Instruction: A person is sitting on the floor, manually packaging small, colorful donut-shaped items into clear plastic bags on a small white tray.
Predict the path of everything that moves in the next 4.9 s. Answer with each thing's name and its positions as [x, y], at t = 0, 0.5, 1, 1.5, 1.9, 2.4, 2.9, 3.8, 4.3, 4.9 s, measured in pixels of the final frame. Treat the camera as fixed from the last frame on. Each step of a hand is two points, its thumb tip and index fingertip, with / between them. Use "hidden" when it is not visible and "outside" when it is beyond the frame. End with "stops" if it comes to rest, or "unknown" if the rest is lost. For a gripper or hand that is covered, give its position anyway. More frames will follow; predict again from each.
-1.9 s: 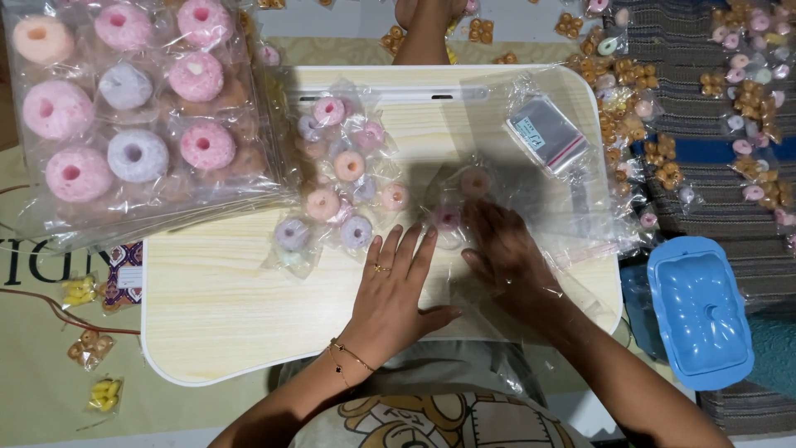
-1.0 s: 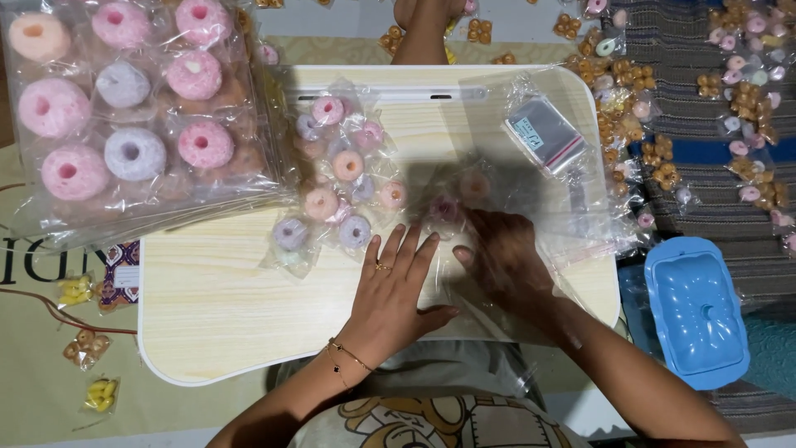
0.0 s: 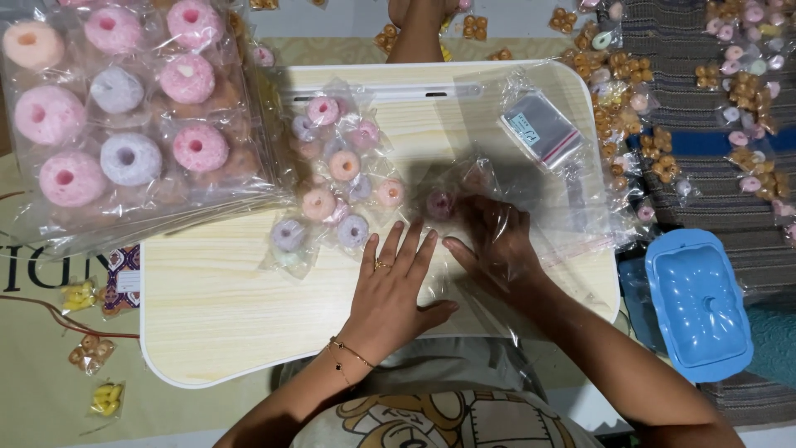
wrapped lavender donut: [289, 234] [289, 234] [289, 234] [289, 234] [289, 234] [289, 234] [324, 253] [388, 287] [452, 288] [452, 269]
left hand: [455, 308]/[433, 233] [453, 310]/[434, 231] [455, 312]/[434, 231] [457, 314]/[433, 233] [460, 310]/[432, 233] [444, 307]/[427, 237] [244, 256]/[247, 235] [387, 307]/[373, 252] [435, 261]/[440, 276] [449, 280]/[453, 253]
right hand: [441, 241]/[457, 208] [445, 267]/[443, 226] [450, 256]/[451, 222] [468, 282]/[462, 223] [514, 335]/[516, 259] [637, 357]/[604, 351] [608, 323]/[583, 306] [520, 316]/[501, 290] [474, 274]/[470, 270] [494, 255]/[487, 250]

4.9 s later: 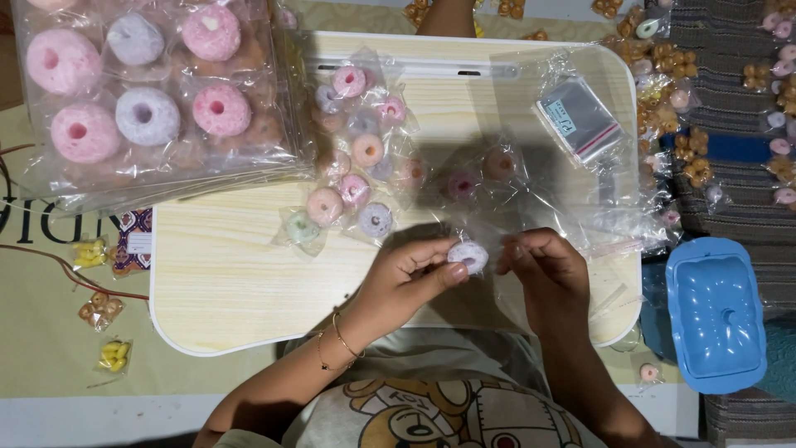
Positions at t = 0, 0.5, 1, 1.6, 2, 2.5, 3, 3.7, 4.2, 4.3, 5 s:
wrapped lavender donut: [468, 258] [456, 245] [452, 262] [457, 261] [464, 264] [466, 263] [476, 273] [472, 277] [472, 263] stops
left hand: [467, 269]/[473, 241] [454, 256]/[462, 232] [457, 270]/[463, 238] [466, 275]/[470, 228] [472, 282]/[478, 237] [455, 247]/[466, 235] [444, 236]/[466, 233] [438, 239]/[461, 234] [465, 270]/[468, 233] [464, 271]/[465, 232] [455, 249]/[467, 212]
right hand: [513, 246]/[507, 240] [515, 249]/[508, 229] [495, 264]/[493, 254] [502, 253]/[511, 228] [538, 243]/[509, 220] [498, 247]/[495, 241] [507, 246]/[495, 247] [502, 263]/[492, 250] [475, 274]/[484, 240] [477, 272]/[482, 253] [473, 264]/[477, 235]

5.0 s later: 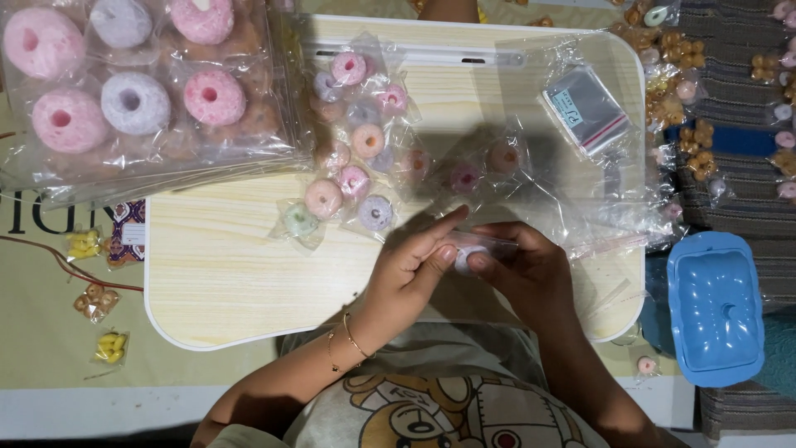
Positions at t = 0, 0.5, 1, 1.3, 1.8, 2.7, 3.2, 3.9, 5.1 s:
wrapped lavender donut: [468, 258] [456, 259] [463, 259] [464, 261] [482, 238] [539, 223] [688, 224] [577, 317] hidden
wrapped pink donut: [465, 178] [465, 178] [465, 178] [465, 178] [465, 178] [465, 178] [477, 143] [479, 140] [482, 147]
wrapped peach donut: [504, 156] [504, 156] [504, 156] [504, 156] [504, 156] [504, 156] [521, 136] [522, 135] [523, 143]
left hand: [455, 245]/[469, 207] [427, 231]/[440, 196] [462, 256]/[458, 245] [443, 248]/[451, 258] [455, 260]/[447, 214] [486, 302]/[473, 232] [474, 261]/[495, 225] [506, 310]/[526, 269] [525, 313]/[558, 276]
right hand: [473, 260]/[477, 230] [482, 252]/[478, 230] [494, 257]/[513, 222] [497, 256]/[522, 221] [519, 243]/[547, 215] [553, 235]/[548, 232] [688, 247]/[681, 240] [609, 311]/[610, 322] [500, 300]/[505, 264]

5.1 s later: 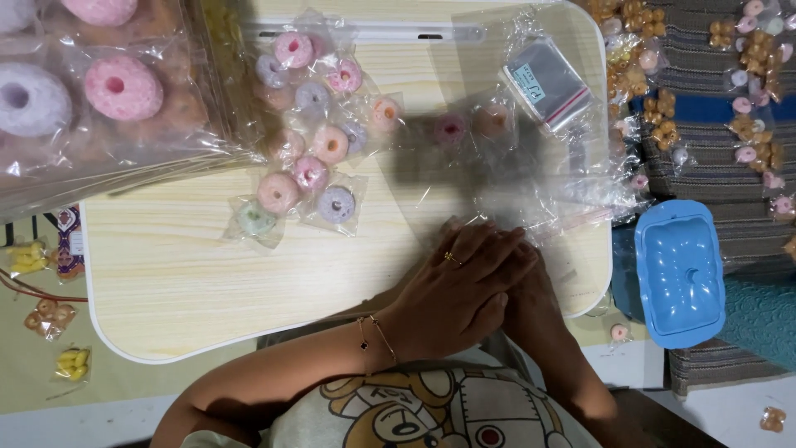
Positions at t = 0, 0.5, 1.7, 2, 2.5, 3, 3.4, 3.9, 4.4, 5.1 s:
wrapped lavender donut: hidden [438, 219] [438, 231] [441, 230] [429, 215] [427, 211] [426, 208] [426, 210] [438, 214] [425, 205]
large clear plastic bag: [500, 199] [492, 203] [507, 228] [510, 226] [507, 226] [506, 225] [508, 225] [505, 228] stops
wrapped pink donut: [450, 127] [444, 127] [455, 165] stops
wrapped peach donut: [493, 121] [481, 119] [493, 145] [495, 143] [500, 150] stops
left hand: [503, 297]/[535, 257] [515, 310]/[550, 272] [430, 244]/[426, 190] [429, 246]/[425, 189] [434, 245]/[425, 182] [430, 243]/[436, 191] [428, 233]/[429, 188] [430, 238]/[422, 181] [418, 232]/[424, 184] [418, 226]/[425, 183]
right hand: [479, 284]/[482, 247] [463, 218]/[436, 200] [456, 236]/[455, 214] [453, 253]/[459, 220] [438, 244]/[445, 220] [442, 244]/[428, 223] [448, 242]/[440, 223] [448, 230]/[445, 200] [448, 244]/[446, 221] [437, 243]/[430, 235]

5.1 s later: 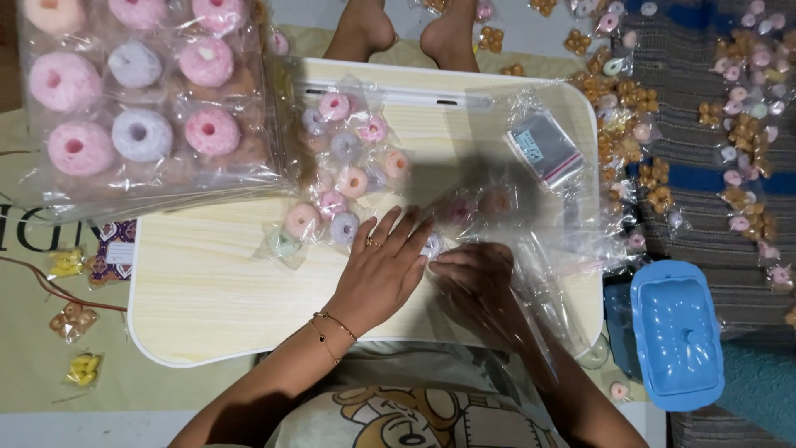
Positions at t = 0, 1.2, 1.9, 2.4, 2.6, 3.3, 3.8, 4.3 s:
wrapped lavender donut: [430, 245] [438, 249] [435, 247] [429, 247] [430, 253] [434, 252] [424, 261] [414, 269]
large clear plastic bag: [500, 274] [515, 280] [508, 279] [494, 284] [504, 291] [509, 286] [501, 296] [485, 295]
wrapped pink donut: [460, 212] [460, 212] [460, 212] [460, 212] [460, 212] [460, 212] [460, 212] [448, 236]
wrapped peach donut: [496, 202] [496, 202] [496, 202] [496, 202] [496, 202] [496, 202] [496, 202] [484, 222]
left hand: [423, 263]/[431, 226] [428, 264]/[435, 228] [426, 258]/[430, 224] [419, 260]/[421, 229] [424, 269]/[429, 232] [426, 268]/[429, 234] [433, 284]/[436, 247] [413, 293]/[412, 244]
right hand: [438, 280]/[432, 272] [441, 280]/[436, 275] [445, 277]/[433, 269] [439, 281]/[435, 271] [439, 279]/[435, 273] [444, 283]/[435, 272] [436, 300]/[432, 274] [431, 310]/[424, 287]

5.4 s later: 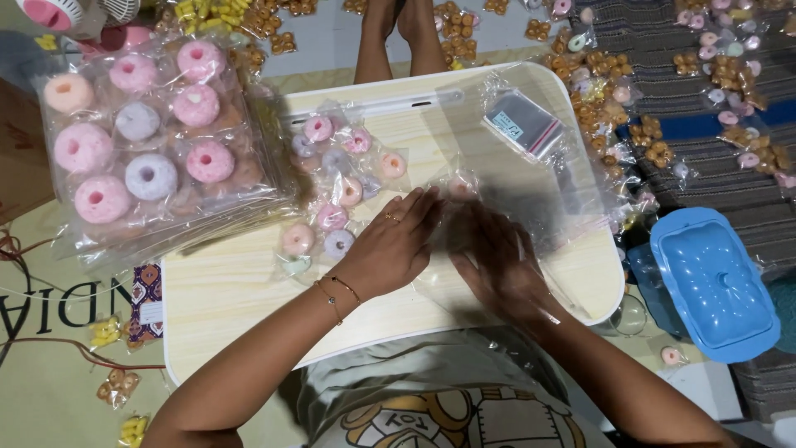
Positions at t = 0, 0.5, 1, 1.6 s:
wrapped pink donut: hidden [432, 225] [438, 216] [424, 193]
left hand: [430, 247]/[441, 210] [415, 247]/[423, 204] [429, 264]/[430, 233] [418, 243]/[434, 211]
right hand: [457, 256]/[466, 220] [467, 270]/[468, 227] [463, 295]/[449, 259] [506, 317]/[489, 278]

